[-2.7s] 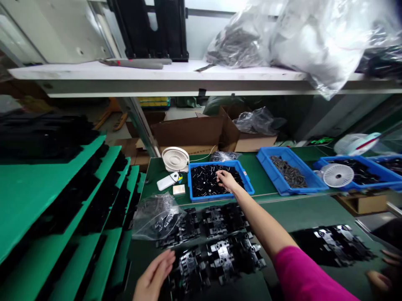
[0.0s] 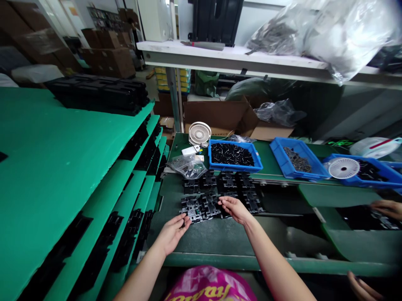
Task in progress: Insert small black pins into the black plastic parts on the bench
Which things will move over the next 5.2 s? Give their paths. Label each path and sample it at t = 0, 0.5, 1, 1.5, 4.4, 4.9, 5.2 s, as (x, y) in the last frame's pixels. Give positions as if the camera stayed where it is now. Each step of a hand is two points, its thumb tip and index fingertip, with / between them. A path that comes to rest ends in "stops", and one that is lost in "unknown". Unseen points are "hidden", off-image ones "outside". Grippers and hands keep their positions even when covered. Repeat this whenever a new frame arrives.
bunch of small metal clips: hidden hidden hidden hidden hidden (192, 178) (195, 194)
left hand: (184, 221)/(186, 215) (181, 219)/(180, 217) (184, 209)/(185, 209) (191, 205)/(191, 207) (182, 200)/(182, 204) (182, 189)/(186, 187) (195, 199)/(199, 198)
right hand: (222, 201)/(220, 199) (214, 203)/(215, 201) (218, 199)/(218, 196) (209, 194)/(211, 195) unknown

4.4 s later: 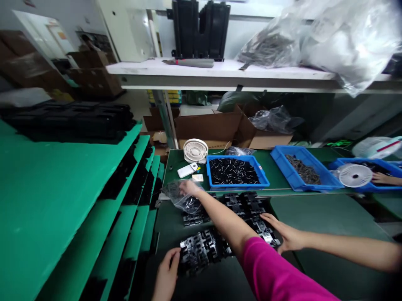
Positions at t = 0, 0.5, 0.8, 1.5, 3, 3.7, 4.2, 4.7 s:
black plastic part with metal plate: (202, 250) (202, 271) stops
bunch of small metal clips: hidden (191, 217) (196, 244) (198, 264) (201, 281) (203, 279) (203, 281) (208, 281)
left hand: (181, 251)/(181, 251) (179, 238)/(183, 231) (197, 252)/(202, 249) (195, 264)/(198, 269) (205, 280)/(205, 285) (208, 285)/(209, 283) (199, 276)/(201, 279) (207, 281)/(203, 280)

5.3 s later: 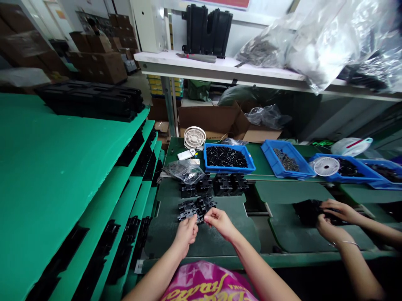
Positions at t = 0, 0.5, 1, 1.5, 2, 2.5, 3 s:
right hand: (205, 217)/(207, 219) (205, 222)/(206, 219) (214, 203)/(215, 205) (208, 205)/(207, 202) (203, 212)/(206, 219) (202, 214)/(207, 221) (208, 213)/(211, 220)

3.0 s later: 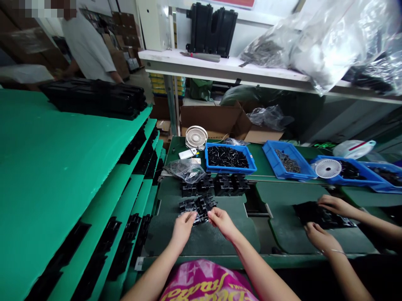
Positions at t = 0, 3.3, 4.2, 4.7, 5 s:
telescopic metal rod with red handle: (356, 148) hidden hidden (228, 240) (218, 236)

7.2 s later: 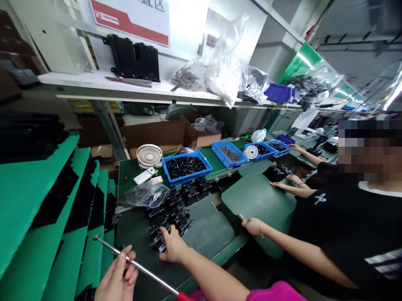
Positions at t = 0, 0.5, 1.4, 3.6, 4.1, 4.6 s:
black plastic part with metal plate: (170, 224) (205, 208) (240, 184) hidden hidden hidden
telescopic metal rod with red handle: (144, 272) (157, 265) (194, 222) (236, 143) (238, 131) (228, 143)
left hand: (127, 252)/(132, 246) (133, 243)/(136, 238) (181, 201)/(183, 201) unknown
right hand: (161, 261)/(161, 227) (202, 229)/(199, 204) (241, 184)/(242, 179) (235, 141)/(233, 141) (237, 127)/(237, 128) (217, 156)/(212, 158)

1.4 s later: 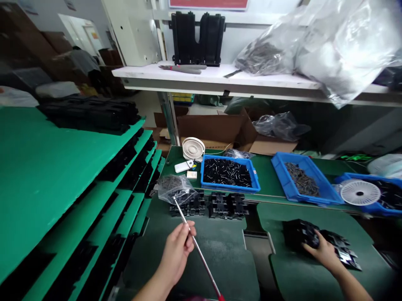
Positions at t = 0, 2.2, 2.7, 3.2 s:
telescopic metal rod with red handle: (200, 253) (323, 172) (338, 151) (303, 166)
right hand: (304, 238)/(310, 229) (322, 168)/(317, 166) (341, 144)/(338, 144) (270, 183)/(262, 179)

